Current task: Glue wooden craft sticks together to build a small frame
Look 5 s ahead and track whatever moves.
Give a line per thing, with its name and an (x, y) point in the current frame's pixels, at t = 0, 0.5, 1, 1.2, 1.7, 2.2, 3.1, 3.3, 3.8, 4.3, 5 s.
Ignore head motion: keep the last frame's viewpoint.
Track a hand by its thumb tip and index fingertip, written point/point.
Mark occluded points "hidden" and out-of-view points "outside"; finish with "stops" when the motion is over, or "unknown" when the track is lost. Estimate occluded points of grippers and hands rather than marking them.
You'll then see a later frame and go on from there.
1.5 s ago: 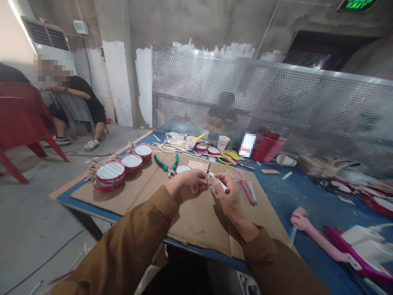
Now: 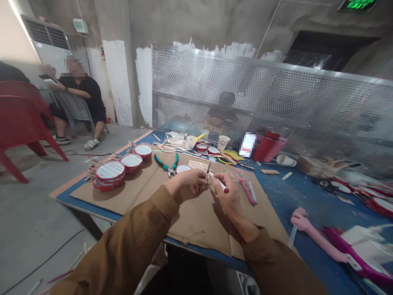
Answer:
white marker with red end: (219, 182) (219, 182) (219, 182) (219, 182) (224, 181) (226, 177) (225, 177) (225, 177) (221, 185) stops
right hand: (214, 177)/(213, 180) (213, 177)/(213, 180) (213, 177)/(212, 180) (213, 177)/(213, 179) (218, 176)/(215, 175) (222, 170)/(218, 170) (219, 172)/(215, 171) (219, 171)/(215, 170) (215, 177)/(208, 179) stops

